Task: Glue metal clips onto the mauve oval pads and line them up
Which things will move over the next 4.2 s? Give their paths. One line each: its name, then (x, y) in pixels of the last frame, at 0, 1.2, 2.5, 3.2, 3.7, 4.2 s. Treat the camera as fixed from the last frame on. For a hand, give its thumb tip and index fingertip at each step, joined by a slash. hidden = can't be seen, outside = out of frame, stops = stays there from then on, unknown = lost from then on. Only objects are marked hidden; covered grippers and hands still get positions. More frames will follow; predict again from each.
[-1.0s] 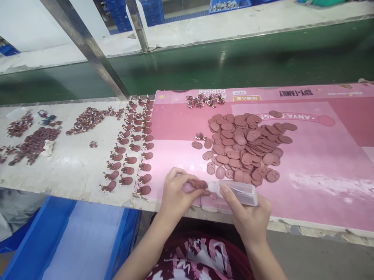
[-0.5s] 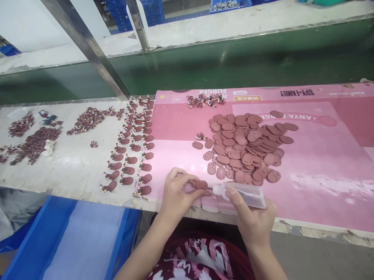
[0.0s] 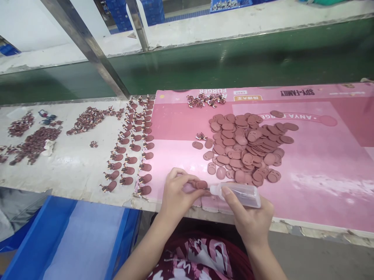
clear plastic glue bottle: (238, 194) (326, 168) stops
mauve oval pad: (200, 184) (196, 180) (193, 180) (191, 181) stops
small metal clip: (200, 136) (200, 136) (203, 179) (193, 181) (190, 181) (190, 182)
left hand: (208, 190)/(203, 182) (195, 185)/(197, 177) (195, 185)/(197, 178) (193, 184)/(196, 178) stops
right hand: (223, 186)/(221, 192) (314, 167)/outside (199, 184)/(200, 175) (192, 182)/(193, 180) stops

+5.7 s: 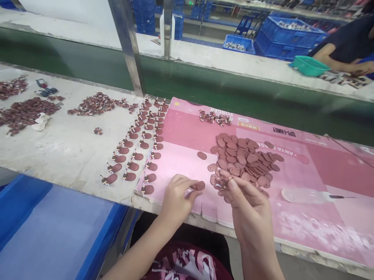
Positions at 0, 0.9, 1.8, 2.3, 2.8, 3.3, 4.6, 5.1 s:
small metal clip: (223, 179) (244, 208) (244, 205) (239, 212) (236, 211) (235, 214) (339, 141) (308, 145)
left hand: (199, 190)/(202, 184) (237, 213)/(244, 215) (227, 205)/(233, 203) (250, 233)/(251, 224) (255, 239)/(249, 226) outside/(244, 238) (202, 193)/(210, 192) (200, 190)/(206, 186)
right hand: (228, 181)/(223, 179) (251, 220)/(262, 217) (248, 215)/(259, 212) (252, 221)/(250, 218) (249, 220)/(246, 222) (247, 221)/(238, 218) (351, 131)/(339, 144) unknown

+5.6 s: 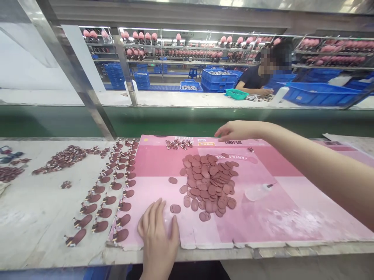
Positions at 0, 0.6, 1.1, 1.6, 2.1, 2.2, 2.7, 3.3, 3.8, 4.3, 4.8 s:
mauve oval pad: (175, 208) (175, 208) (177, 209) (175, 211) (177, 214) (177, 214) (176, 215) (176, 215) (174, 214) stops
small metal clip: hidden hidden (194, 143) (185, 205) (175, 208) (174, 208) (172, 210) (171, 211) (171, 209) (168, 210) (167, 211)
left hand: (169, 216)/(166, 203) (170, 214)/(171, 205) (169, 213)/(173, 208) (172, 213)/(175, 210) (174, 217)/(178, 211) (174, 217)/(179, 211) (173, 217)/(179, 214) (173, 218)/(179, 216) (173, 220)/(178, 214) (172, 220)/(176, 210) (173, 220)/(178, 214)
right hand: (220, 143)/(216, 138) (190, 147)/(194, 147) (191, 142)/(193, 143) (187, 211)/(186, 209) (180, 210)/(179, 214) (179, 211)/(178, 214) (177, 212)/(177, 216) (177, 214)/(176, 217) (177, 211)/(175, 215) (176, 211)/(174, 217) (174, 212)/(173, 217)

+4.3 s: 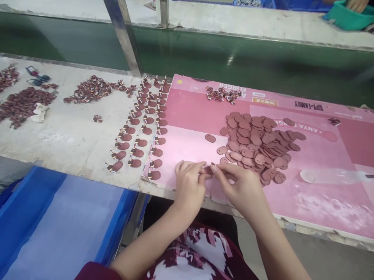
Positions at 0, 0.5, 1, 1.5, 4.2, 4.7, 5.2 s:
clear plastic glue bottle: (331, 177) (331, 177) (331, 177) (331, 177) (331, 177) (331, 177) (286, 189)
mauve oval pad: (208, 170) (208, 170) (207, 168) (211, 156) (173, 82) stops
mauve oval pad: (210, 138) (210, 138) (210, 138) (210, 138) (210, 136) (213, 151) (214, 174)
small metal clip: (212, 166) (213, 166) (214, 167) (214, 154) (178, 83) stops
left hand: (202, 173)/(209, 166) (203, 173)/(212, 170) (207, 173)/(213, 167) (204, 171)/(196, 147) (203, 140)/(207, 133) (205, 155)/(211, 153) (208, 177)/(215, 170)
right hand: (214, 168)/(208, 172) (212, 168)/(207, 172) (228, 159)/(219, 168) (215, 153)/(215, 156) unknown

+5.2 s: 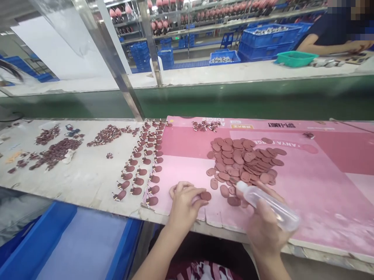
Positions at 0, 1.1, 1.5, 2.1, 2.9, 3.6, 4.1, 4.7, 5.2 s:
clear plastic glue bottle: (269, 205) (238, 202) (239, 202) (238, 204) (242, 205) (240, 205) (323, 190) (318, 200) (318, 200)
right hand: (254, 196)/(256, 185) (226, 193)/(223, 195) (227, 193)/(225, 195) (226, 194)/(223, 195) (230, 195)/(227, 200) (228, 196)/(227, 199) (299, 191)/(325, 184) (308, 172)/(339, 159) (208, 131)/(210, 128)

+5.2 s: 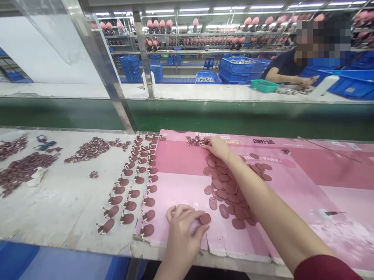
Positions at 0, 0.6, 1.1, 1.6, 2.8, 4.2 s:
small metal clip: (205, 143) (213, 195) (212, 215) (207, 215) (205, 214) (202, 213)
right hand: (203, 146)/(204, 143) (217, 197)/(212, 193) (210, 220)/(207, 217) (207, 218)/(202, 218) (207, 218)/(202, 220) (202, 216)/(199, 217)

